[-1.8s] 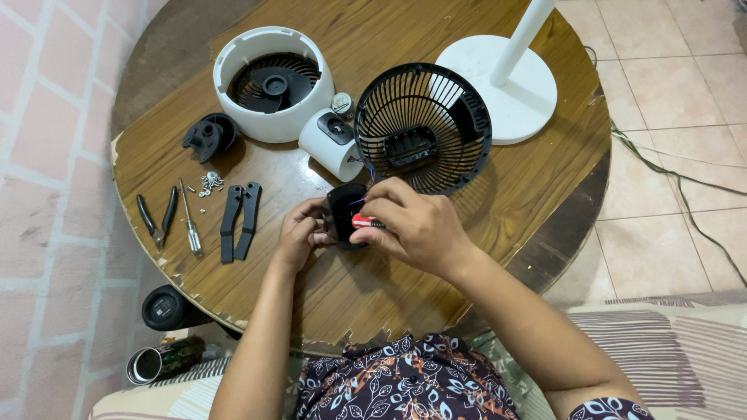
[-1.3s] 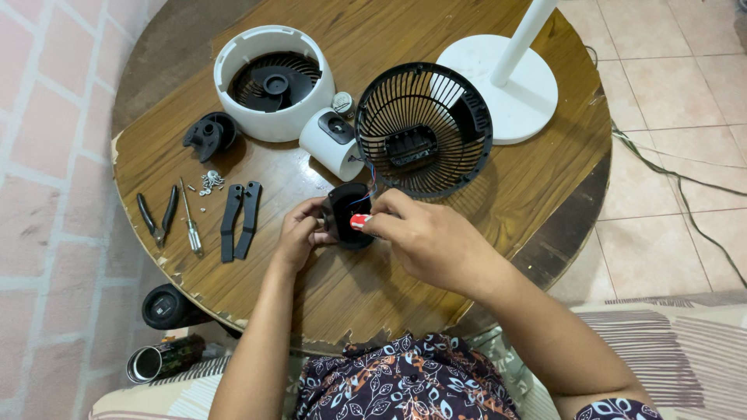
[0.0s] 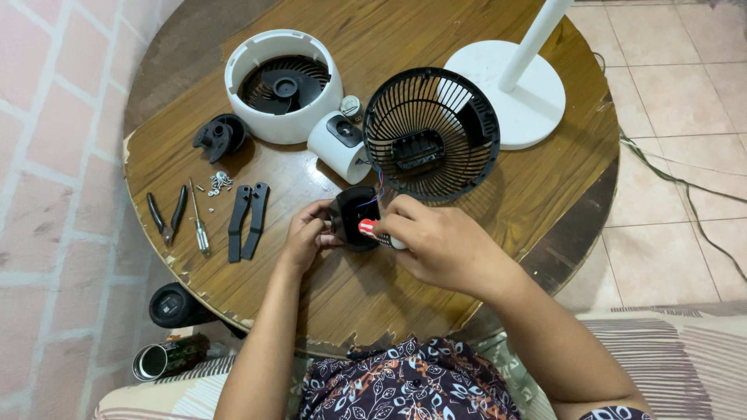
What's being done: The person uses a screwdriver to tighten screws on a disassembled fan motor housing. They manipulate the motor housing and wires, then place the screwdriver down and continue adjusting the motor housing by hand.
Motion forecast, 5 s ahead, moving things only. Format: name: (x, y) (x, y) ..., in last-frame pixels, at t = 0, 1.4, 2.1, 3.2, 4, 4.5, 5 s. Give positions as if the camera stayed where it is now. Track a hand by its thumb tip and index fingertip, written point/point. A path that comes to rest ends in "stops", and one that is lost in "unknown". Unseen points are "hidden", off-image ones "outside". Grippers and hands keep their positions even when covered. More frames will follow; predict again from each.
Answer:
right hand: (396, 252)/(380, 230) (382, 252)/(384, 221) (374, 251)/(380, 229) (369, 231)/(396, 222) (391, 252)/(376, 221) (364, 247)/(377, 221) (372, 252)/(373, 233)

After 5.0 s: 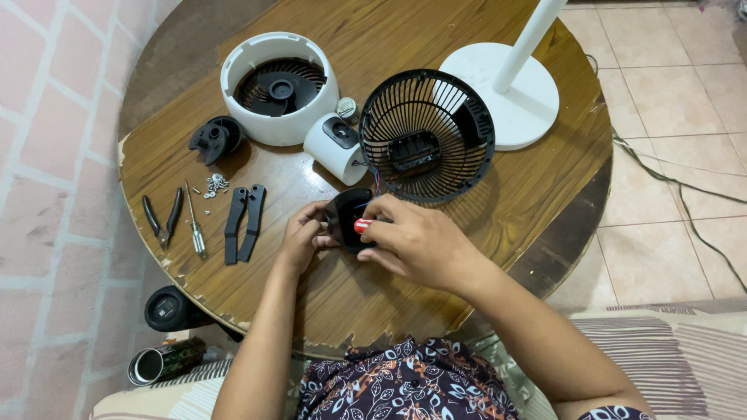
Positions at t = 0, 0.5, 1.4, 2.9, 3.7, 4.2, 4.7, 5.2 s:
red and white handled screwdriver: (363, 225) (368, 232) (389, 230) (391, 231) (393, 230) (403, 223) (462, 220) (455, 215)
black plastic motor housing: (348, 218) (352, 222) (362, 217) (360, 222) (363, 220) (363, 218) stops
left hand: (323, 222)/(335, 204) (324, 223)/(338, 206) (346, 235)/(340, 193) (351, 235)/(337, 203) (350, 235)/(339, 201) (354, 233)/(338, 202) stops
right hand: (368, 252)/(370, 233) (387, 253)/(370, 229) (413, 244)/(389, 223) (397, 237)/(384, 221) (398, 231)/(386, 231) (413, 229)/(400, 221) (472, 234)/(465, 218) (455, 232)/(466, 223)

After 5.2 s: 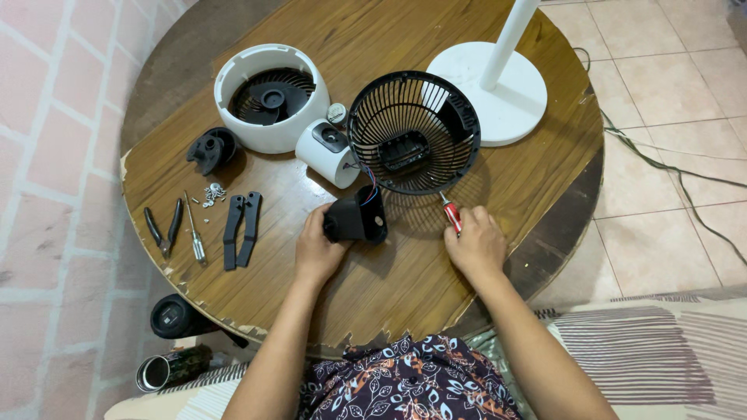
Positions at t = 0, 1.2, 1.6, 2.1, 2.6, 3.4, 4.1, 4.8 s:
left hand: (352, 234)/(334, 206) (301, 249)/(282, 226) (197, 251)/(195, 249) (182, 246)/(183, 247) (180, 244)/(183, 246) (181, 244)/(187, 249) (210, 247)/(205, 265) (339, 250)/(342, 249)
right hand: (449, 228)/(460, 218) (367, 241)/(368, 222) (296, 263)/(289, 251) (230, 256)/(218, 235) (197, 242)/(186, 217) (192, 232)/(179, 214) (278, 224)/(269, 221) (396, 239)/(389, 228)

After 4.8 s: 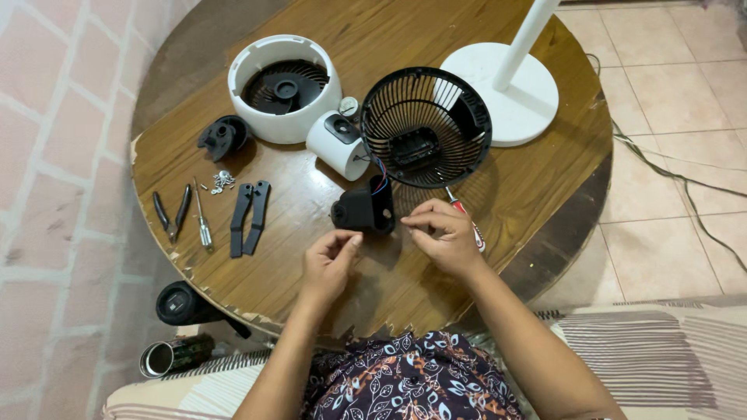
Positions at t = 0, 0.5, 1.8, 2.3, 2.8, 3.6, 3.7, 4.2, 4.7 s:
red and white handled screwdriver: (459, 208) (459, 208) (448, 224) (429, 234) (428, 235) (475, 219) stops
small silver screw: (402, 220) (421, 237) (367, 223) (365, 228) (365, 228) hidden hidden hidden hidden
left hand: (356, 240)/(359, 239) (417, 240)/(421, 230) (359, 221)/(362, 224) (357, 225)/(358, 229) (361, 226)/(363, 228) (363, 230)/(329, 189) (367, 235)/(331, 186) (375, 233)/(344, 178) (364, 233)/(347, 188)
right hand: (413, 231)/(406, 219) (428, 241)/(433, 220) (457, 237)/(448, 221) (446, 246)/(431, 230) (445, 247)/(431, 230) (481, 233)/(480, 215) (478, 230)/(481, 212) (475, 231)/(483, 207) (418, 235)/(420, 203)

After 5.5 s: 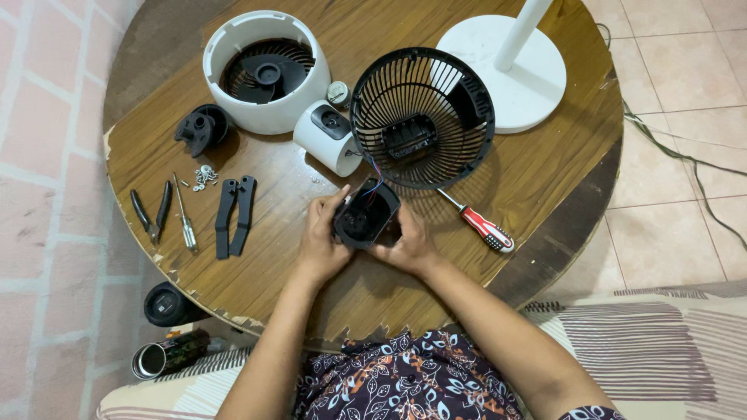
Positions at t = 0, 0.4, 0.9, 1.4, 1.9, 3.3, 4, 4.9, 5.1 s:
white cylindrical fan joint housing: (327, 138) (333, 153) stops
left hand: (357, 236)/(345, 188) (359, 229)/(338, 191) (349, 220)/(344, 197) (348, 220)/(342, 201) (345, 218)/(343, 203) (356, 229)/(348, 201) (352, 225)/(349, 201) stops

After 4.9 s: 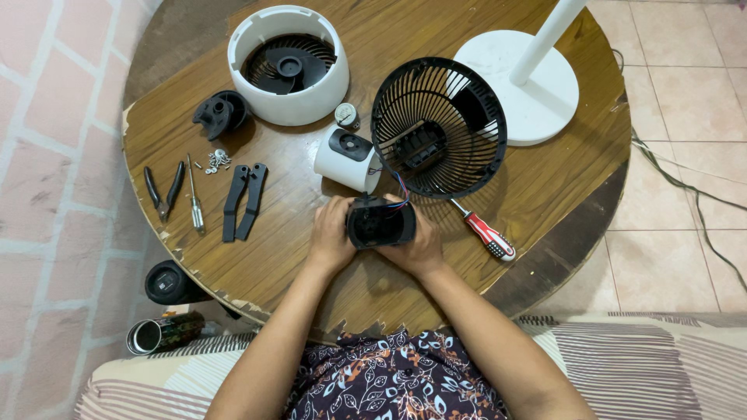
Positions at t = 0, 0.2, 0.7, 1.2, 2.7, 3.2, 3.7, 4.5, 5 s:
red and white handled screwdriver: (479, 226) (479, 226) (479, 226) (479, 226) (479, 226) (479, 227) (475, 231) (413, 224) (411, 223)
black plastic motor housing: (381, 223) (380, 222) (380, 222) (379, 223) (380, 217) (376, 208) stops
left hand: (360, 221)/(358, 201) (361, 223)/(359, 202) (363, 225)/(360, 202) (365, 226)/(361, 203) (369, 232)/(354, 189) (364, 225)/(346, 186) stops
right hand: (367, 238)/(390, 196) (367, 237)/(390, 195) (371, 236)/(389, 197) (373, 233)/(389, 197) (382, 235)/(400, 227) (472, 234)/(488, 214) (471, 243)/(473, 223) (420, 237)/(415, 224) (419, 237)/(412, 223)

